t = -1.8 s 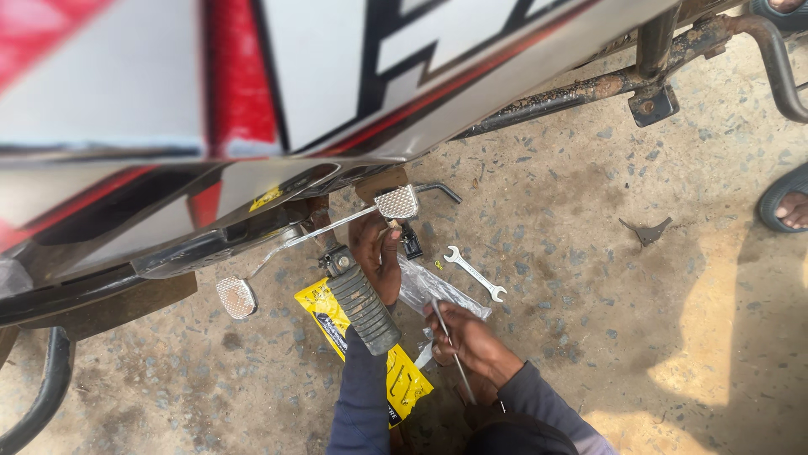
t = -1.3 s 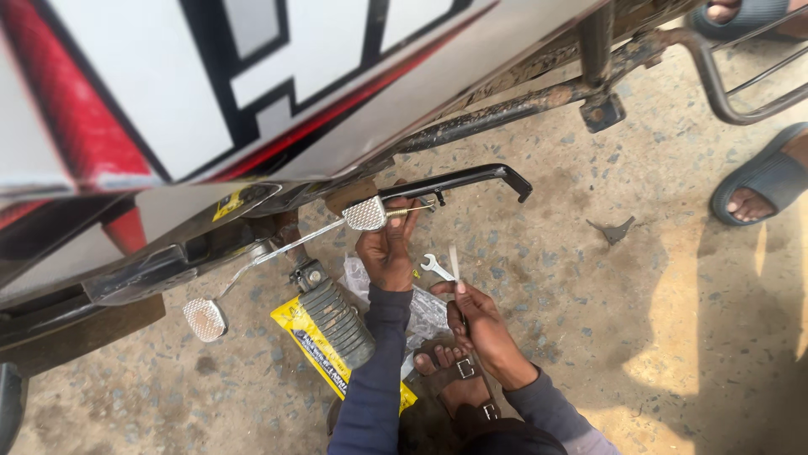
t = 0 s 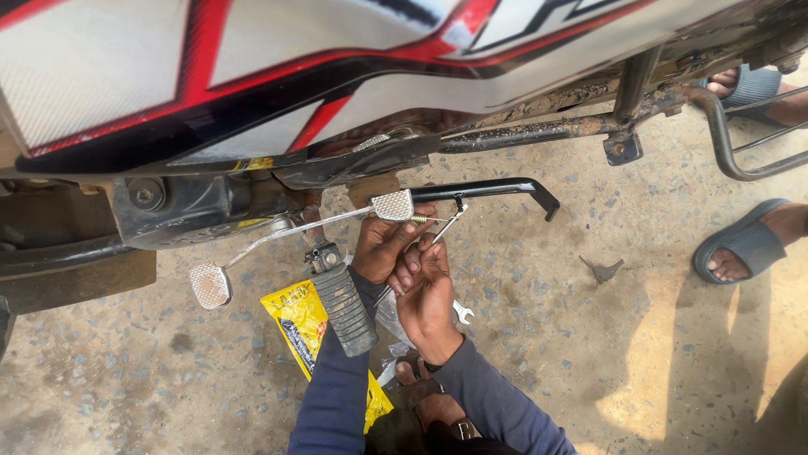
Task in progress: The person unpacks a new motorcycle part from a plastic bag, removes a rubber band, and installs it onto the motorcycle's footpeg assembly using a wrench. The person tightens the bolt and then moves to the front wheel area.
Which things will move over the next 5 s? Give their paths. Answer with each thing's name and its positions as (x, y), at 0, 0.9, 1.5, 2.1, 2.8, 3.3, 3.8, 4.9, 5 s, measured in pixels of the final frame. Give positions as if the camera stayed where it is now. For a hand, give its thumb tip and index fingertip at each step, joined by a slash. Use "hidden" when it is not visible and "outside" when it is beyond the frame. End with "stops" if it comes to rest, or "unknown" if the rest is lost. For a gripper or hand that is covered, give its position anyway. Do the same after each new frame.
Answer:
black side stand with spring: (482, 188) (479, 188) (482, 190) (470, 198) (458, 216) (371, 244) (383, 259) (406, 228) (406, 228)
flat screwdriver: (436, 238) (500, 258) (496, 255) (513, 205) (484, 224) (392, 276) (486, 346) (336, 334) (362, 324)
yellow plastic packet: (309, 339) (309, 339) (309, 339) (309, 339) (309, 339) (309, 339) (309, 339) (289, 349) (294, 339)
small clear plastic bag: (390, 318) (390, 318) (390, 318) (390, 318) (390, 318) (390, 318) (429, 325) (312, 325) (323, 318)
left hand: (413, 224)/(426, 210) (425, 221)/(433, 203) (422, 207)/(446, 203) (434, 210)/(446, 203) (343, 269)/(350, 265) (331, 270)/(336, 262) (428, 294)/(397, 255) (344, 317)/(339, 317) (345, 309)/(332, 307)
right hand: (432, 247)/(424, 250) (526, 265)/(519, 273) (500, 260)/(489, 265) (506, 204)/(508, 184) (492, 229)/(498, 193) (384, 268)/(382, 275) (469, 328)/(448, 331) (334, 355)/(318, 334) (352, 344)/(342, 325)

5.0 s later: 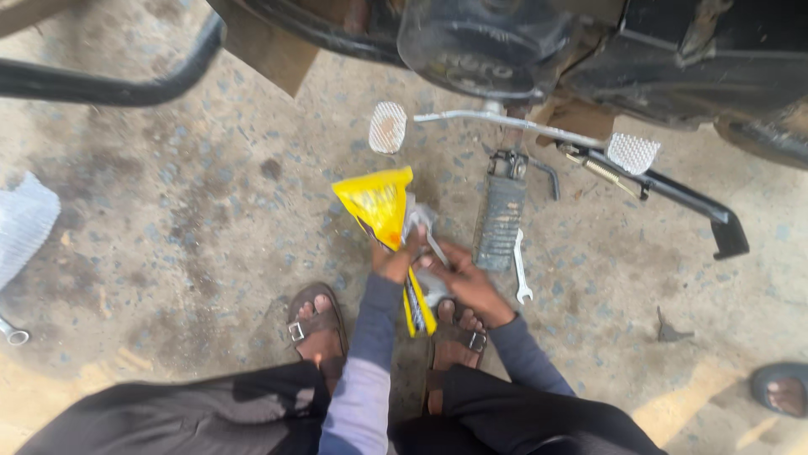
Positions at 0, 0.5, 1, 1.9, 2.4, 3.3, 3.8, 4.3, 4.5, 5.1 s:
flat screwdriver: (437, 250) (529, 251) (454, 242) (410, 237) (233, 227) outside hidden hidden hidden hidden
yellow plastic packet: (385, 227) (150, 130) outside hidden hidden hidden hidden hidden hidden hidden
small clear plastic bag: (418, 225) (61, 275) outside hidden hidden outside stops
open-end wrench: (520, 267) (516, 248) (433, 238) (374, 263) (151, 281) outside outside outside outside hidden
long ring spanner: (424, 237) (424, 237) (424, 237) (401, 279) (203, 265) outside outside outside outside hidden
bubble-wrapped white mudguard: (23, 227) (23, 227) (23, 227) (23, 227) (23, 227) (23, 227) (23, 227) outside outside outside
left hand: (419, 228)/(407, 220) (155, 174)/(103, 148) outside (45, 319)/outside (311, 264)/(323, 245) outside outside outside outside outside
right hand: (420, 262)/(417, 240) (509, 261)/(525, 259) (447, 266)/(454, 247) (418, 253)/(411, 229) (332, 268)/(338, 252) outside outside (11, 297)/outside (26, 306)/outside outside

